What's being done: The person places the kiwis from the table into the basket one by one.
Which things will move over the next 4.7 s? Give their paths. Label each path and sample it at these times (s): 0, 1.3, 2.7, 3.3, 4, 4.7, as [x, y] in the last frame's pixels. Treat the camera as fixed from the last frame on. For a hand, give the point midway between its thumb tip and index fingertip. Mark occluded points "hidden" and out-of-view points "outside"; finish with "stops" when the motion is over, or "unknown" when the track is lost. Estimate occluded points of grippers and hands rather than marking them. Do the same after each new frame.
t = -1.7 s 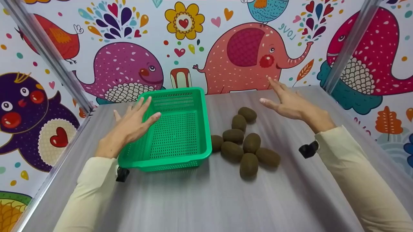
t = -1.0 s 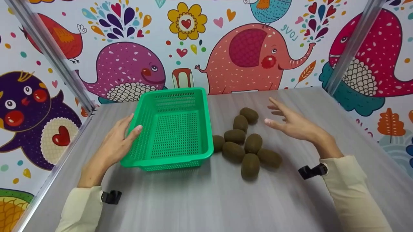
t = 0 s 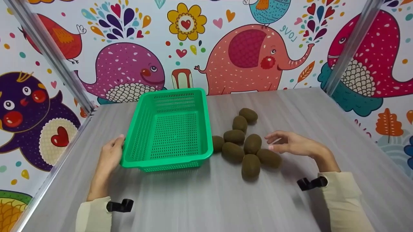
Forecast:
brown kiwi: [270, 159] [269, 157] [262, 135] [251, 123] [231, 112] [203, 106]
right hand: [267, 147] [268, 160] [264, 136] [255, 123] [231, 113] [202, 107]

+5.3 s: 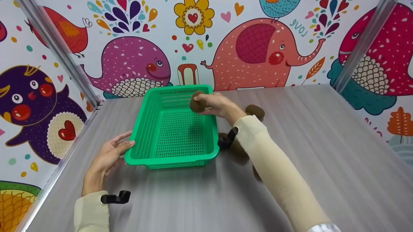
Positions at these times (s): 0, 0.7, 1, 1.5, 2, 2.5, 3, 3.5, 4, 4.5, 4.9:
brown kiwi: [198, 102] [189, 105] [190, 108] [192, 111] [181, 117] stops
right hand: [196, 100] [190, 103] [191, 107] [193, 109] [193, 106] [194, 96] [204, 95] [219, 95] [239, 95] [254, 99] [262, 103]

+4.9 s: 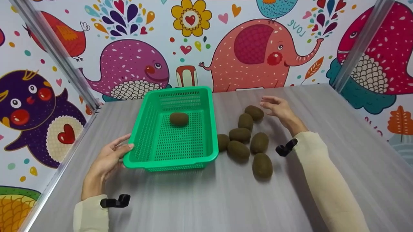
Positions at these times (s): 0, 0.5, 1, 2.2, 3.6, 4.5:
brown kiwi: [254, 113] [254, 113] [254, 113] [262, 108] [244, 100] [220, 96]
right hand: [261, 103] [260, 109] [257, 112] [264, 109] [243, 101] [218, 98]

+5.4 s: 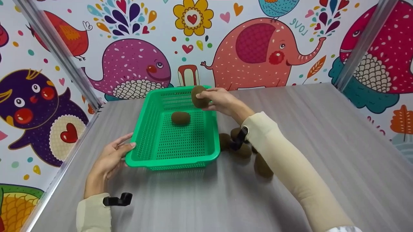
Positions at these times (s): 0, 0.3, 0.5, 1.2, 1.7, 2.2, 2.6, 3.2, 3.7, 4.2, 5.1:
brown kiwi: [201, 97] [195, 100] [191, 102] [180, 105] [178, 113] [166, 131] stops
right hand: [198, 97] [193, 101] [188, 103] [182, 106] [183, 112] [181, 113] [175, 113] [186, 106] [199, 104] [215, 102] [242, 106]

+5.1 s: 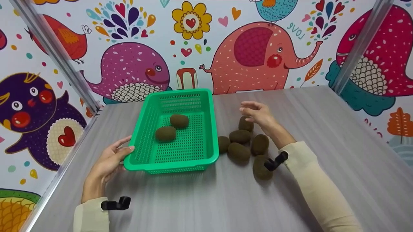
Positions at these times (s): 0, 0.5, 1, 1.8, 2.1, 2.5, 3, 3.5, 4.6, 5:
brown kiwi: [246, 124] [246, 124] [246, 124] [246, 124] [246, 124] [246, 124] [246, 123] [248, 119] [237, 103] [230, 100]
right hand: [240, 109] [245, 112] [248, 115] [246, 121] [245, 123] [245, 125] [245, 125] [246, 119] [234, 103] [227, 99]

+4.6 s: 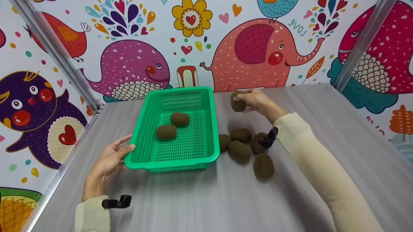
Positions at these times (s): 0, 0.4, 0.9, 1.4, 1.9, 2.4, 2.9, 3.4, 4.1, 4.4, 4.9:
brown kiwi: [238, 101] [231, 98] [217, 96] [202, 99] [191, 101] [179, 104] [176, 109] [175, 113] [165, 119] stops
right hand: [235, 101] [228, 97] [215, 94] [202, 97] [190, 100] [180, 103] [177, 107] [179, 111] [176, 113] [170, 112] [165, 116]

